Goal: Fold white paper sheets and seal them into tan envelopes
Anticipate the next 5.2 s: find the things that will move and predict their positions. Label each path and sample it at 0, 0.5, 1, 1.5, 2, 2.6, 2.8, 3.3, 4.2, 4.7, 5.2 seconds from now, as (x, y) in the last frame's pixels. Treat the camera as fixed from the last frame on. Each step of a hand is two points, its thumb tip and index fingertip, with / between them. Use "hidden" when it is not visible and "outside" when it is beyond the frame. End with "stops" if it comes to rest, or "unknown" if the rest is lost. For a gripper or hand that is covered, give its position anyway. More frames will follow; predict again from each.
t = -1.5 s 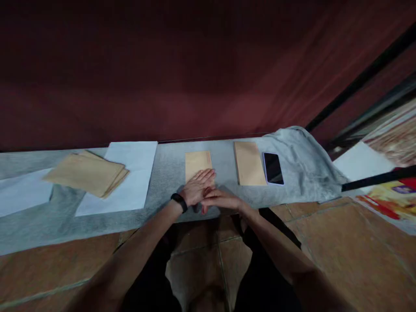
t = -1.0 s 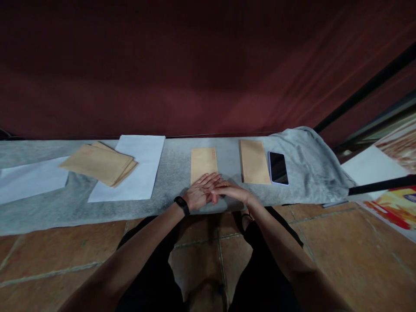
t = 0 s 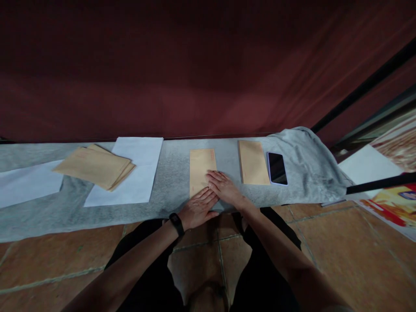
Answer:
left hand: (219, 214)/(220, 197) (216, 213)/(220, 196) (214, 212)/(218, 196) (213, 215)/(214, 197) (210, 184)/(211, 172) (215, 164)/(215, 155) (214, 169)/(215, 160) (215, 193)/(217, 180) (211, 174)/(213, 164) (213, 163)/(214, 153) (211, 166)/(208, 155)
right hand: (210, 185)/(205, 177) (212, 181)/(208, 171) (216, 183)/(211, 174) (210, 186)/(204, 177) (214, 180)/(208, 171) (219, 175)/(214, 168) (220, 171)/(216, 169) (217, 175)/(211, 170) (213, 188)/(212, 170) stops

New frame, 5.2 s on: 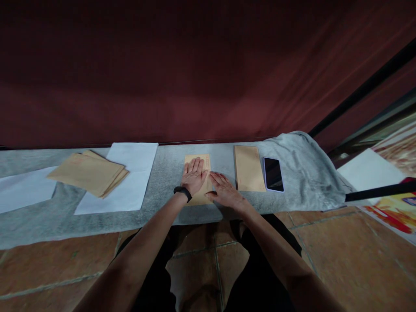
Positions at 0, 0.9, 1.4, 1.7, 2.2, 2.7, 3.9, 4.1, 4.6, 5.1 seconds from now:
left hand: (206, 172)/(203, 160) (213, 215)/(216, 201) (214, 222)/(216, 204) (211, 224)/(216, 206) (211, 226)/(215, 207) (202, 220)/(209, 210) (199, 213)/(201, 195) (198, 210)/(198, 192) (199, 197)/(200, 183) (212, 174)/(211, 162)
right hand: (206, 195)/(208, 176) (207, 188)/(201, 179) (198, 183)/(198, 171) (199, 172)/(203, 161) (200, 183)/(201, 170) (203, 200)/(203, 184) (199, 171)/(206, 161) (202, 176)/(208, 165) (206, 202)/(206, 188) (200, 209)/(203, 193)

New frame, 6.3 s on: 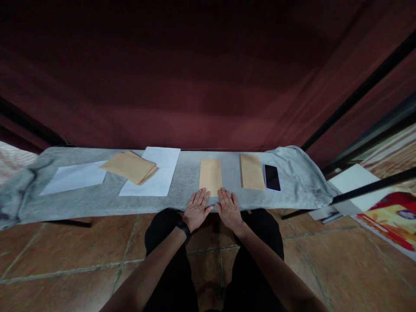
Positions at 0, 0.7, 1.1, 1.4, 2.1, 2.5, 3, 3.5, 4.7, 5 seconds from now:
left hand: (211, 207)/(209, 193) (210, 212)/(207, 197) (214, 202)/(212, 193) (219, 189)/(219, 180) (222, 172)/(222, 164) (219, 184)/(222, 176) (216, 205)/(216, 193) (212, 208)/(212, 196) (213, 207)/(212, 195) (206, 198)/(204, 190)
right hand: (218, 205)/(219, 192) (213, 208)/(213, 196) (217, 209)/(216, 197) (218, 208)/(216, 197) (216, 206)/(216, 195) (216, 206)/(216, 195) (219, 206)/(216, 196) (219, 203)/(218, 194) (220, 190)/(221, 188) (218, 192)/(219, 190)

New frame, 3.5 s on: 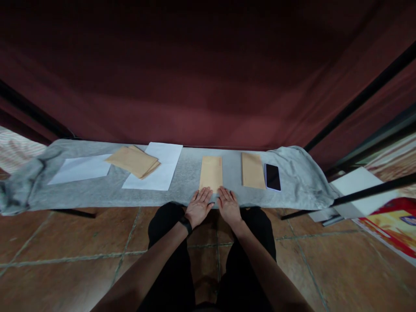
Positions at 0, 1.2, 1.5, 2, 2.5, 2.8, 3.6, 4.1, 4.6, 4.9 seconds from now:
left hand: (212, 204)/(213, 192) (213, 203)/(212, 192) (206, 194)/(204, 186) (210, 191)/(209, 192) (215, 193)/(212, 189) (211, 189)/(206, 184) (218, 172)/(218, 164) (220, 173)/(221, 166) (219, 189)/(221, 179) (219, 207)/(220, 192)
right hand: (219, 199)/(218, 191) (220, 187)/(221, 185) (218, 189)/(219, 186) (222, 192)/(224, 188) (222, 192)/(223, 195) (229, 189)/(229, 187) (216, 197)/(214, 189) (216, 197)/(214, 189) (221, 197)/(214, 192) (223, 195)/(217, 190)

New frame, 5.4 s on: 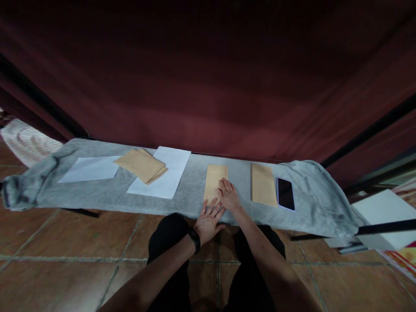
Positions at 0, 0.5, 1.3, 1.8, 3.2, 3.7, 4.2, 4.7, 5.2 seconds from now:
tan envelope: (215, 184) (215, 184) (215, 184) (217, 185) (267, 183) stops
left hand: (226, 226)/(226, 208) (222, 225)/(223, 206) (218, 186)/(216, 176) (213, 196)/(212, 195) (261, 195)/(257, 192) (256, 195)/(254, 193) (255, 200)/(257, 190) (255, 201)/(256, 195) (256, 203)/(256, 195)
right hand: (219, 191)/(220, 182) (220, 192)/(221, 182) (224, 211)/(223, 201) (229, 206)/(227, 198) (273, 197)/(271, 204) (276, 205)/(277, 206) (273, 206)/(272, 204) (274, 205)/(274, 206) (273, 206)/(276, 207)

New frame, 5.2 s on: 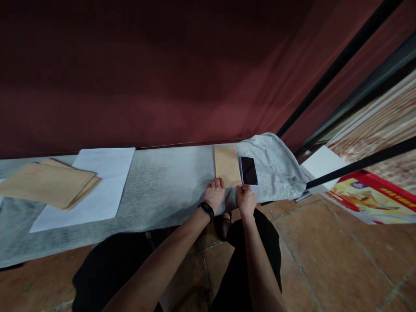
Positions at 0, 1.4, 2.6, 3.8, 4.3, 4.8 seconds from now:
white paper sheet: (99, 185) (99, 185) (97, 187) (158, 184) (179, 182) (177, 179)
left hand: (222, 190)/(222, 182) (221, 188)/(221, 183) (119, 195)/(119, 194) (183, 189)/(186, 187) (172, 188)/(168, 179) (178, 192)/(179, 179)
right hand: (239, 188)/(242, 187) (238, 188)/(243, 188) (194, 202)/(190, 203) (189, 176)/(185, 182) (199, 178)/(196, 172) (177, 187)/(178, 176)

